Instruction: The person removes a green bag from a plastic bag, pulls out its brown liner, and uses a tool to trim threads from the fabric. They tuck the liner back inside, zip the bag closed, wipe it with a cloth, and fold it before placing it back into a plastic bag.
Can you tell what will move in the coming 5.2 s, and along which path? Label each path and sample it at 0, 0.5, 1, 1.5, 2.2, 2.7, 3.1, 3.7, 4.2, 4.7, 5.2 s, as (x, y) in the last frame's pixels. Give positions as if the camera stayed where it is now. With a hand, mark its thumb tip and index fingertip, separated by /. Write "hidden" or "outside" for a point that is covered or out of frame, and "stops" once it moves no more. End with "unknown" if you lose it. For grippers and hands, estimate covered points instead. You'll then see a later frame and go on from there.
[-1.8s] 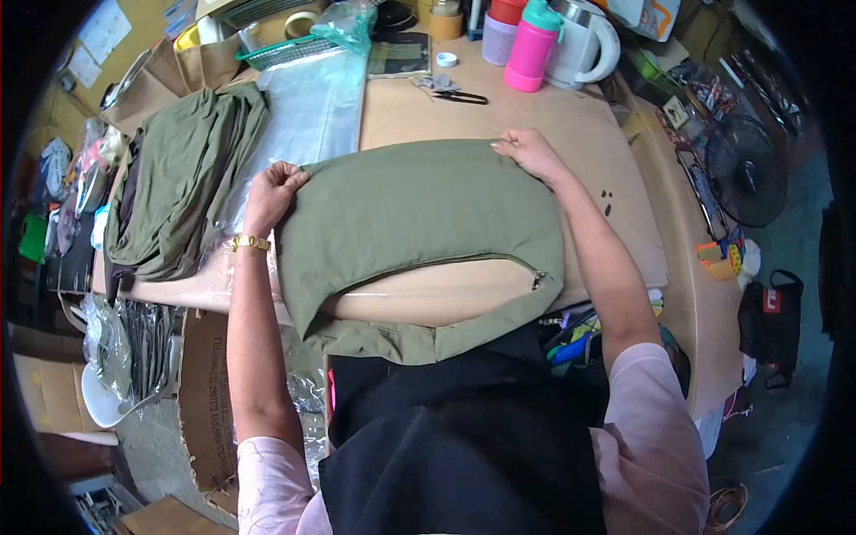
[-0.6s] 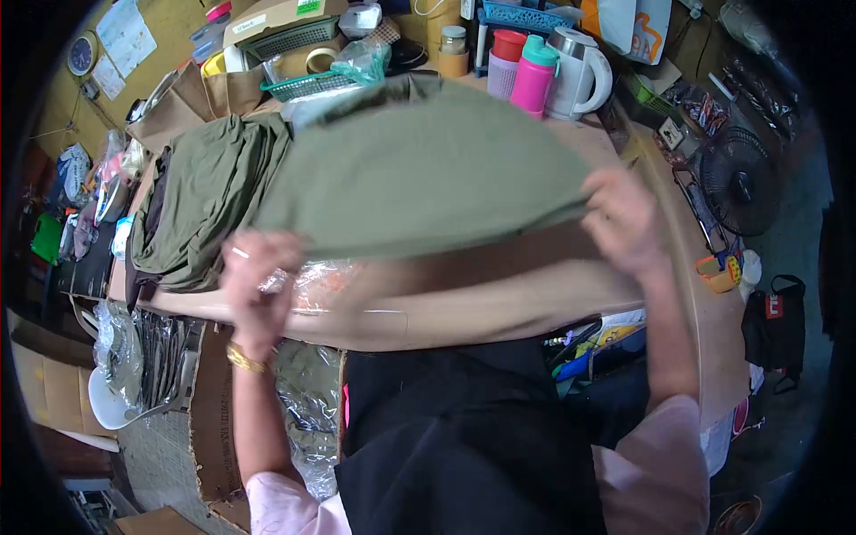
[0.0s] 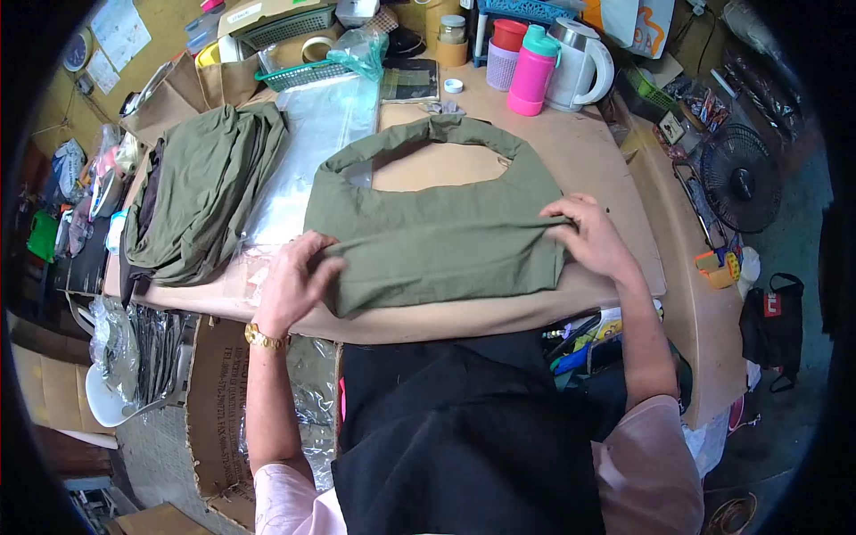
olive green shoulder bag: (439, 234) (438, 234) (442, 228) (445, 228) (452, 275) (460, 276) (454, 266) (443, 262) (437, 258) (435, 267) (438, 265)
small gray cloth: (444, 107) (444, 107) (444, 107) (444, 107) (444, 107) (444, 107) (444, 107) (444, 107) (447, 87) (420, 224) (434, 221)
left hand: (340, 259)/(332, 252) (366, 287)/(372, 272) (347, 288)/(346, 285) (421, 264)/(396, 204) (386, 274)/(360, 240) (340, 190)/(333, 185) (482, 283)/(450, 232) (480, 286)/(451, 230) (478, 281)/(454, 227) (472, 280)/(449, 230) (473, 284)/(449, 233)
right hand: (553, 231)/(552, 217) (548, 263)/(548, 253) (567, 264)/(572, 260) (504, 235)/(520, 196) (521, 258)/(526, 226) (539, 185)/(544, 177) (471, 214)/(472, 202) (487, 163)/(491, 177) (453, 84)/(458, 84) (436, 220)/(428, 215) (451, 217)/(444, 215)

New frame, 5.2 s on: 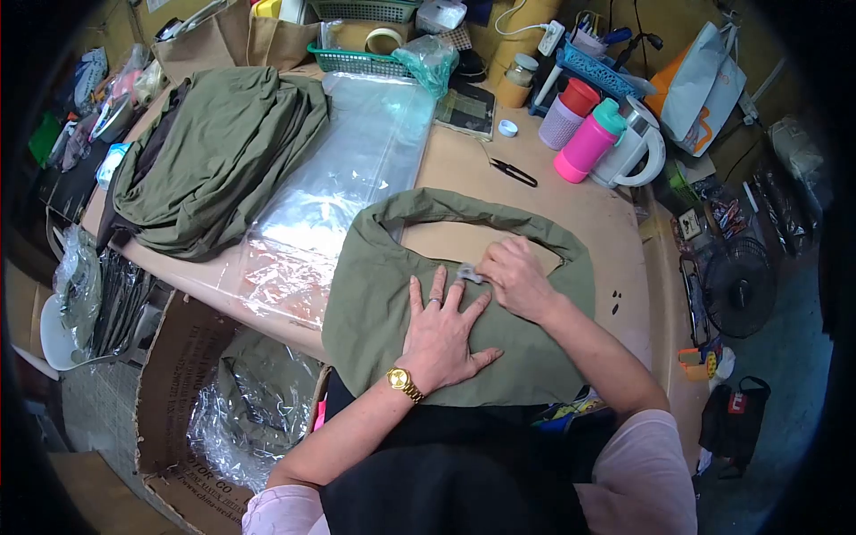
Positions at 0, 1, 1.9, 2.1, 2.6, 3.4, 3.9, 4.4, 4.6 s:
olive green shoulder bag: (465, 321) (479, 333) (486, 344) (485, 346) (486, 354) (489, 343) (491, 313) (500, 285) (501, 286)
small gray cloth: (469, 273) (518, 228) (482, 286) (492, 292) (474, 295) (539, 155) (514, 152) stops
left hand: (496, 349)/(484, 291) (489, 313)/(478, 258) (478, 346)/(479, 305) (478, 345)/(480, 304) (477, 344)/(477, 304) (459, 274)/(468, 223) (389, 182)/(388, 174) (406, 342)/(421, 290) (368, 309)/(383, 303)
right hand: (488, 274)/(483, 270) (529, 245)/(532, 239) (511, 286)/(505, 286) (504, 295)/(499, 295) (496, 298)/(491, 297) (560, 178)/(565, 162) (603, 246)/(607, 241) (595, 334)/(603, 301) (595, 327)/(600, 317)

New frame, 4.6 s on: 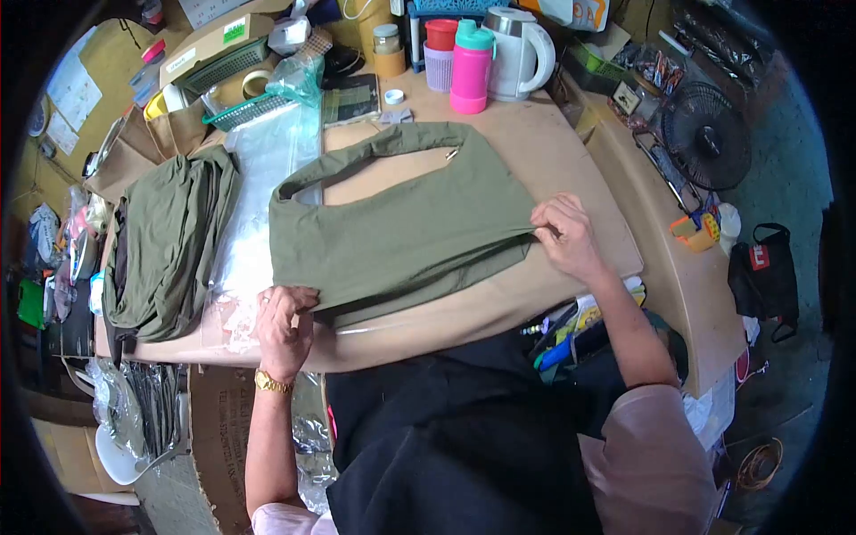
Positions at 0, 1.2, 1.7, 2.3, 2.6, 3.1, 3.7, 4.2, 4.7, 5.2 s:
olive green shoulder bag: (408, 241) (528, 235) (483, 247) (403, 133) (423, 265) (427, 265) (409, 243) (393, 250) (395, 254) (403, 259)
left hand: (307, 310)/(311, 300) (370, 338)/(332, 253) (255, 321)/(228, 301) (214, 263)/(218, 243) (324, 286)/(316, 250) (312, 212)/(290, 185) (311, 200)/(288, 171) (293, 290)/(294, 281) (352, 301)/(339, 282) (372, 293)/(360, 287)
right hand: (538, 239)/(537, 226) outside/(633, 41) (697, 136)/(705, 127) (610, 156)/(606, 152) (500, 230)/(501, 204) (481, 162)/(492, 142) (504, 154)/(509, 144) (527, 271)/(522, 241) (516, 246)/(517, 240) (506, 264)/(517, 250)

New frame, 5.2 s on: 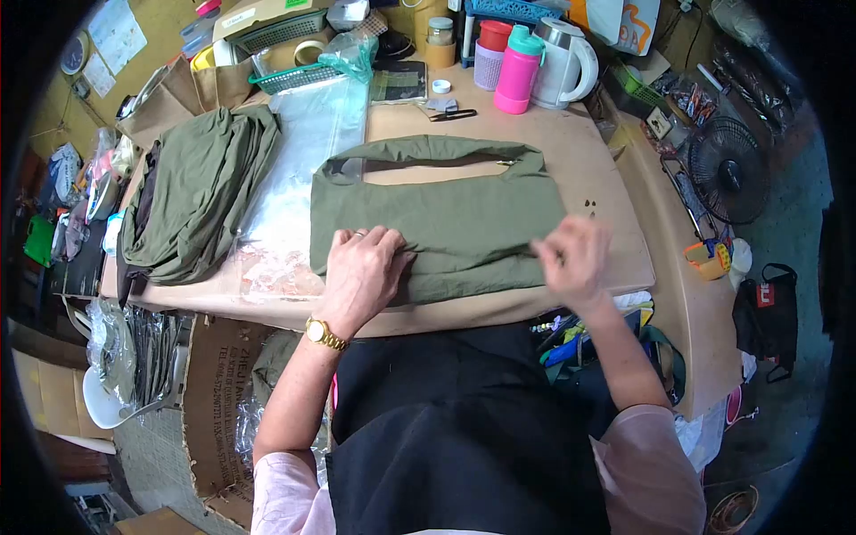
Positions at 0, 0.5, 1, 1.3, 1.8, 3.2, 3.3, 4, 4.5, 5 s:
olive green shoulder bag: (439, 230) (441, 221) (444, 225) (447, 222) (477, 210) stops
clear plastic bag: hidden hidden hidden hidden (290, 180) (278, 173) (278, 172) (288, 168) (285, 169) (286, 161)
left hand: (405, 256)/(396, 249) (439, 257)/(433, 241) (363, 281)/(355, 263) (418, 250)/(397, 207) (268, 225)/(259, 229) (267, 202)/(262, 194) (272, 199)/(267, 192) (268, 195)/(263, 189) (250, 188)/(252, 187) (261, 209)/(249, 196)
right hand: (534, 249)/(547, 236) (496, 255)/(500, 229) (547, 261)/(551, 242) (491, 247)/(502, 200) (354, 225)/(360, 183) (280, 233)/(281, 183) (278, 236)/(275, 190) (276, 199)/(285, 179) (280, 199)/(286, 199) (276, 169)/(271, 177)

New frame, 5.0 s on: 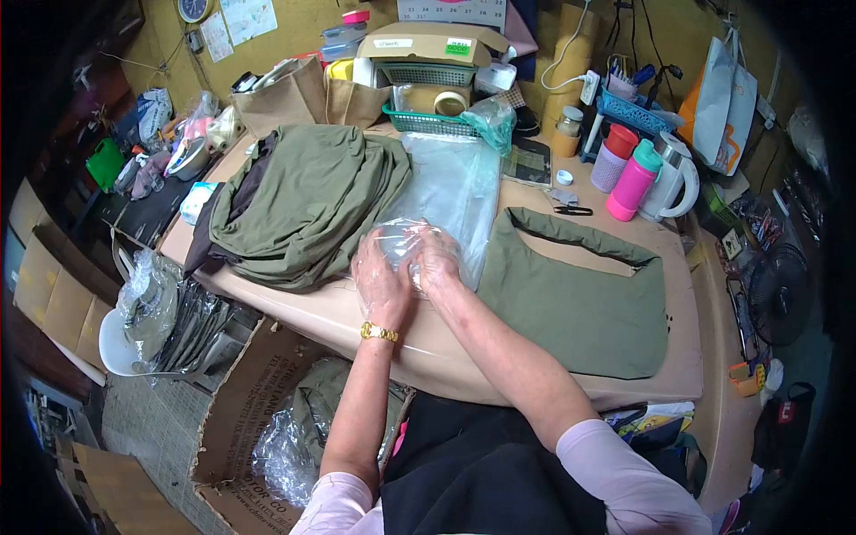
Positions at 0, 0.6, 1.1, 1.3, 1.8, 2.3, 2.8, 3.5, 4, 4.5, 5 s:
clear plastic bag: (435, 214) (426, 218) (426, 225) (426, 226) (424, 235) (384, 323) (238, 492) (459, 447) (507, 407) (533, 393) (555, 427)
left hand: (399, 252)/(390, 234) (359, 247)/(360, 246) (366, 279)/(364, 271) (379, 291)/(377, 284) (392, 308)/(388, 310) (295, 426)/(300, 429) (126, 528)/(119, 524) (507, 368)/(495, 330) (485, 324)/(466, 333) (475, 331)/(462, 339) (540, 361)/(539, 354)
right hand: (420, 217)/(411, 222) (377, 277)/(386, 238) (380, 271)/(391, 231) (379, 272)/(393, 228) (387, 281)/(400, 223) (399, 280)/(402, 221) (375, 302)/(383, 260) (522, 331)/(512, 350) (629, 305)/(630, 317) (642, 318)/(640, 326) (552, 369)/(561, 348)

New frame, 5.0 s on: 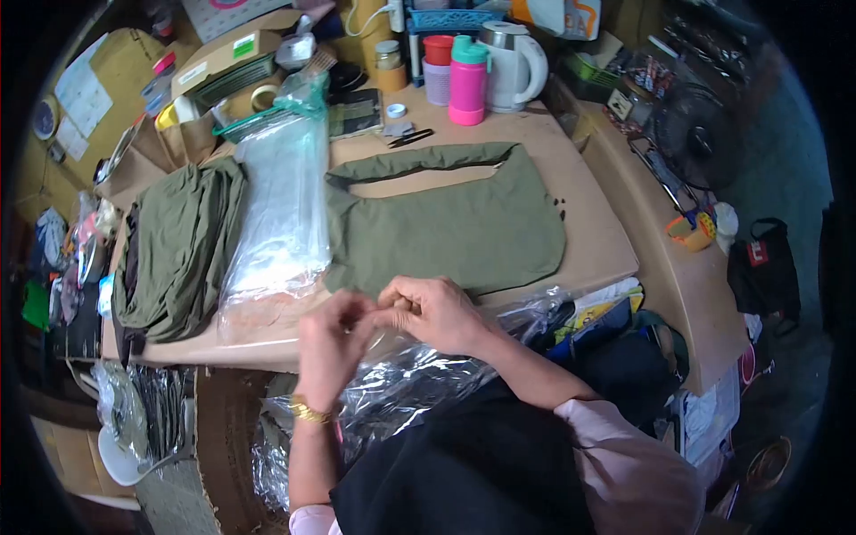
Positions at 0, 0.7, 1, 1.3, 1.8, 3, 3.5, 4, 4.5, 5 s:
clear plastic bag: (421, 374) (395, 384) (380, 381) (382, 381) (381, 383) (361, 381) (367, 377) (354, 351) (333, 353) (372, 349)
left hand: (374, 312)/(370, 304) (354, 302)/(373, 319) (341, 302)/(347, 311) (338, 303)/(344, 301) (344, 306)/(347, 313) (268, 299)/(270, 317) (270, 386)/(275, 369) (252, 339)/(269, 341) (205, 325)/(217, 329) (288, 363)/(295, 344)
right hand: (384, 317)/(384, 290) (358, 319)/(381, 325) (373, 287)/(387, 300) (377, 299)/(389, 304) (374, 311)/(389, 308) (437, 383)/(422, 366) (531, 256)/(533, 263) (481, 290)/(481, 286) (457, 344)/(471, 343) (497, 216)/(487, 225)

